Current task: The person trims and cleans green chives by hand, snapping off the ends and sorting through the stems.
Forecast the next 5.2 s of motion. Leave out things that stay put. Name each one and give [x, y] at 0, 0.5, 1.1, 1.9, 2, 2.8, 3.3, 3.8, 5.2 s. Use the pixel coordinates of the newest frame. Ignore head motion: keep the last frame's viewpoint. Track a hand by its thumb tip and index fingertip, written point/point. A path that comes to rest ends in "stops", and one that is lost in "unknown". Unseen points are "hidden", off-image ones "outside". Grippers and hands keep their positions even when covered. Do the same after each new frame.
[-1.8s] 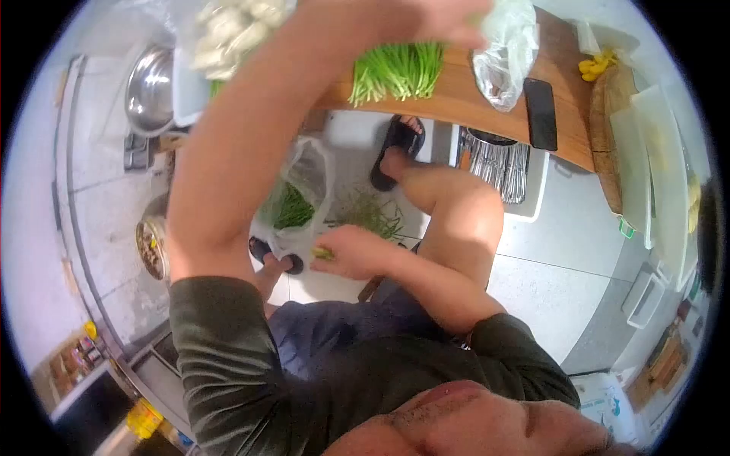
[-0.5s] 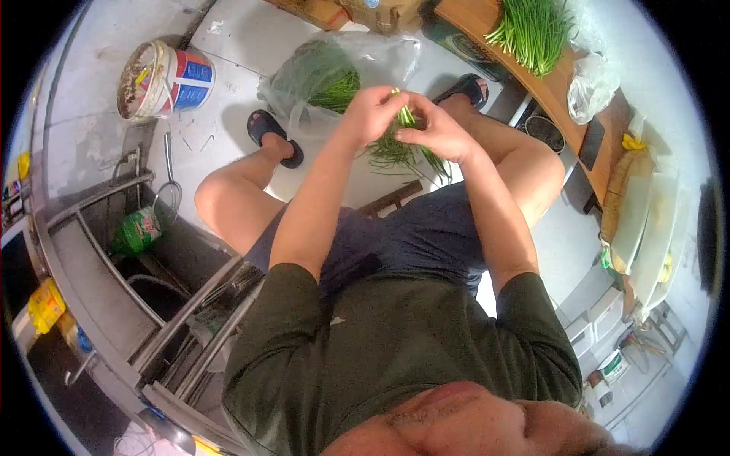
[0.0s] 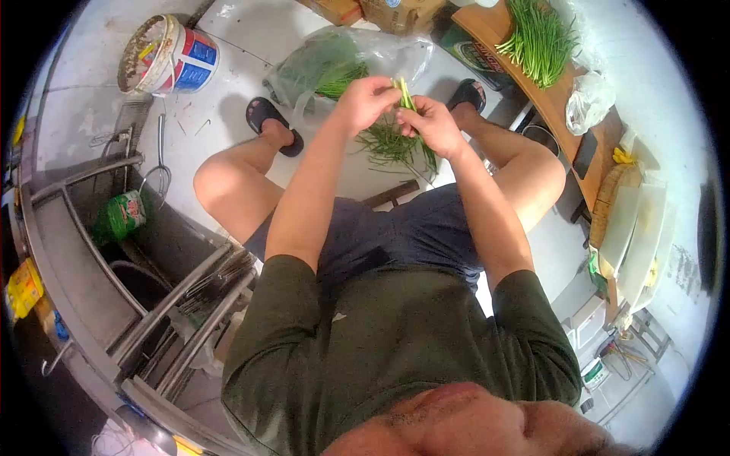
small bunch of green chives: [411, 112] [415, 113] [422, 113] [423, 119] [425, 119] [426, 125] [422, 123] [426, 124] [434, 130]
left hand: [399, 93]/[401, 95] [389, 97]/[394, 95] [394, 95]/[397, 100] [405, 109]/[400, 110] [406, 108]/[402, 110] [408, 108]/[413, 111] [412, 101]/[411, 108] [408, 105]/[407, 113] [406, 111]/[403, 112]
right hand: [400, 111]/[397, 112] [402, 108]/[401, 111] [406, 106]/[407, 109] [409, 118]/[407, 121] [410, 119]/[409, 122] [413, 118]/[410, 126] [412, 123]/[409, 133] [421, 114]/[421, 117] [419, 125]/[416, 129]

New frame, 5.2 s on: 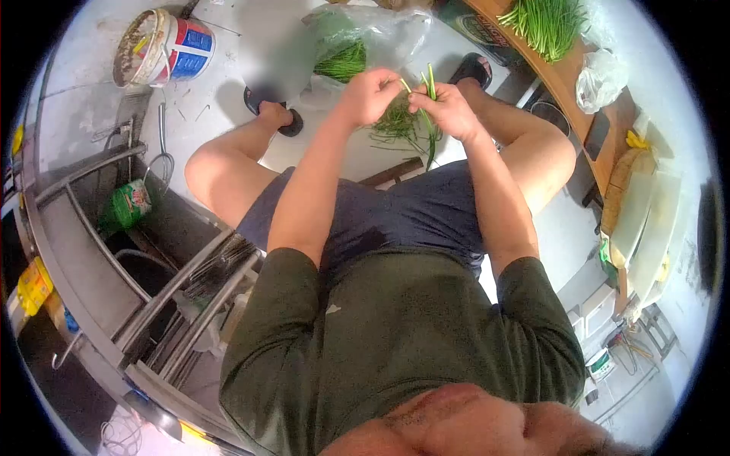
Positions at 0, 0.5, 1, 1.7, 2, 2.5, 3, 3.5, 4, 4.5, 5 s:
small bunch of green chives: [429, 103] [425, 102] [417, 98] [421, 97] [418, 94] [428, 97] [413, 93] [404, 92] [404, 93] [405, 93] [415, 95]
left hand: [398, 83]/[395, 85] [403, 79]/[406, 84] [403, 79]/[402, 83] [402, 86]/[396, 87] [407, 85]/[403, 84] [396, 80]/[394, 84] [417, 78]/[410, 76] [410, 82]/[404, 83] [390, 82]/[384, 83] [410, 83]/[407, 84] [395, 75]/[391, 76]

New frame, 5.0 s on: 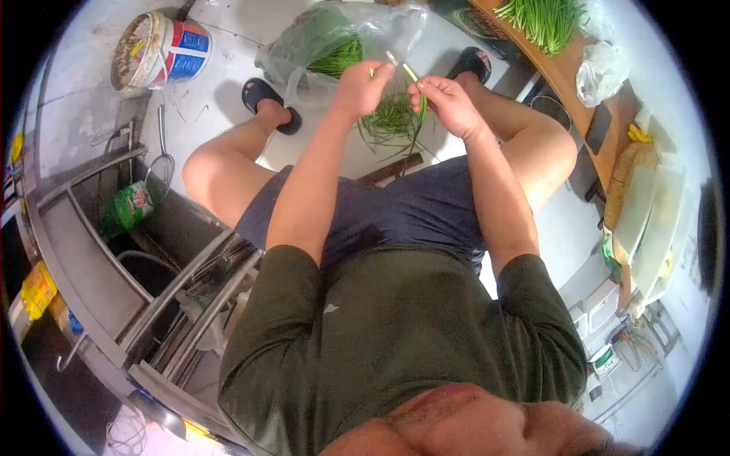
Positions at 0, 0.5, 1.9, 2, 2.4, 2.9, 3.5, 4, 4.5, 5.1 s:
small bunch of green chives: [411, 91] [399, 98] [565, 13] [555, 11] hidden hidden hidden hidden hidden hidden
left hand: [390, 71]/[386, 72] [395, 63]/[396, 80] [342, 68]/[338, 71] [340, 69]/[337, 67] [330, 16]/[327, 7] [339, 38]/[336, 35] [360, 61]/[364, 49] [358, 58]/[363, 52] [358, 53]/[360, 45] [355, 55]/[357, 46]
right hand: [418, 85]/[409, 93] [401, 93]/[400, 104] [572, 17]/[564, 8] [566, 21]/[557, 13] [520, 34]/[514, 29] [458, 49]/[451, 31] [459, 49]/[450, 29] [459, 47]/[452, 26] stops

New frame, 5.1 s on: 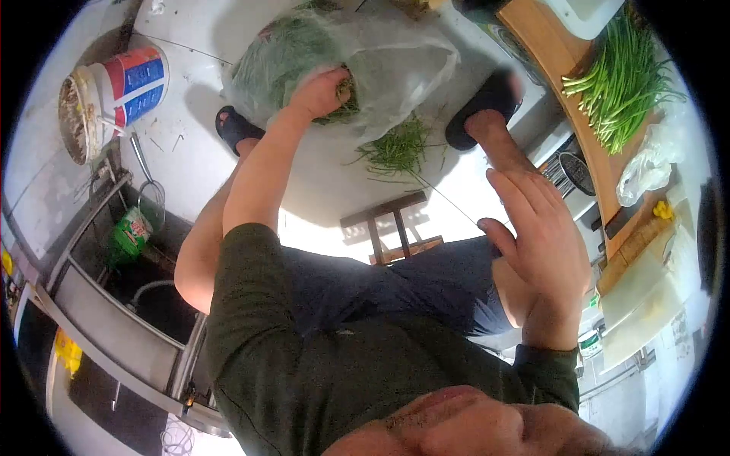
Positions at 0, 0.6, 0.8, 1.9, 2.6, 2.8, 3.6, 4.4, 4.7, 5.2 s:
thick bunch of green chives: [341, 91] [328, 80] [307, 72] [321, 265] [413, 271] [406, 261] [399, 246] [396, 266] [405, 255] [415, 255]
left hand: [345, 95]/[347, 78] [334, 79]/[332, 68] [315, 66]/[311, 56] [257, 243]/[262, 227] [369, 274]/[374, 247] [361, 255]/[359, 242] [375, 250]/[373, 228] [365, 245]/[369, 221] [368, 246]/[373, 222] [362, 252]/[368, 240]
right hand: [493, 225]/[498, 177] [491, 226]/[494, 177] [490, 229]/[493, 179] [410, 260]/[421, 184] [396, 280]/[393, 255] [389, 270]/[388, 249] [390, 248]/[400, 217] [394, 273]/[382, 228] [403, 251]/[395, 224] [424, 238]/[415, 218]

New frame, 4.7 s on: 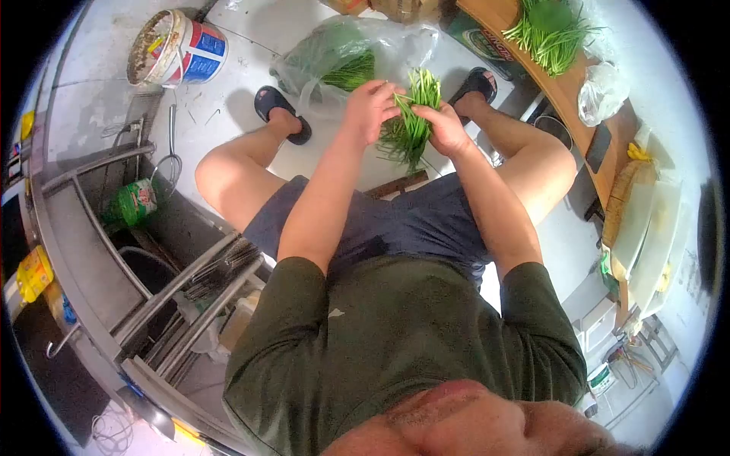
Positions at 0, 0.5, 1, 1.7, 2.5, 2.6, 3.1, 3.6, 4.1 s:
thick bunch of green chives: [419, 116] [426, 112] [441, 108] [418, 109] [430, 87] [430, 90] [424, 111] [428, 118] [439, 121]
single chive stalk: hidden hidden hidden hidden [346, 148] [343, 147] [395, 113] hidden hidden
left hand: [392, 84]/[394, 84] [388, 86]/[391, 88] [361, 85]/[367, 86] [405, 81]/[406, 83] [380, 135]/[377, 130] [380, 135]/[377, 133] [397, 101]/[397, 105] [412, 106]/[414, 110] [392, 103]/[387, 107]
right hand: [416, 107]/[408, 98] [431, 97]/[422, 91] [451, 85]/[445, 85] [410, 104]/[405, 98] [422, 85]/[422, 87] [421, 87]/[421, 90] [412, 107]/[415, 106] [417, 115]/[416, 106] [425, 114]/[425, 110]

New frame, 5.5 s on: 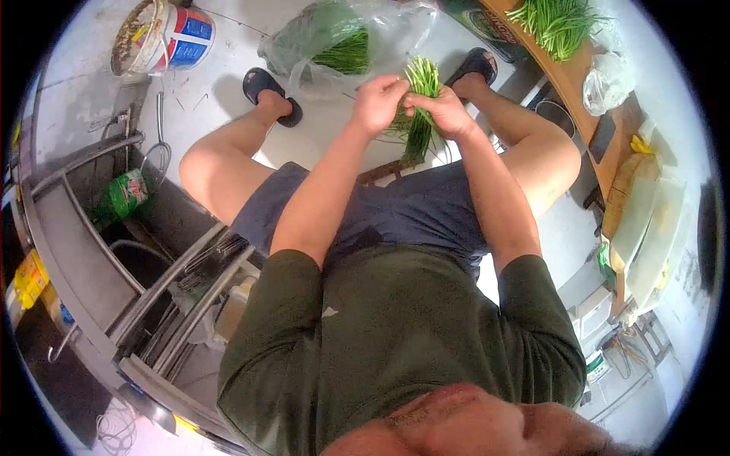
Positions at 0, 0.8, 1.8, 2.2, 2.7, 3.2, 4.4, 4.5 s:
left hand: [410, 86]/[412, 91] [398, 82]/[398, 83] [391, 78]/[389, 85] [401, 89]/[402, 92] [390, 83]/[391, 90] [399, 91]/[400, 93] [402, 89]/[406, 96] [387, 80]/[393, 83]
right hand: [409, 97]/[406, 95] [420, 86]/[416, 86] [411, 98]/[412, 95] stops

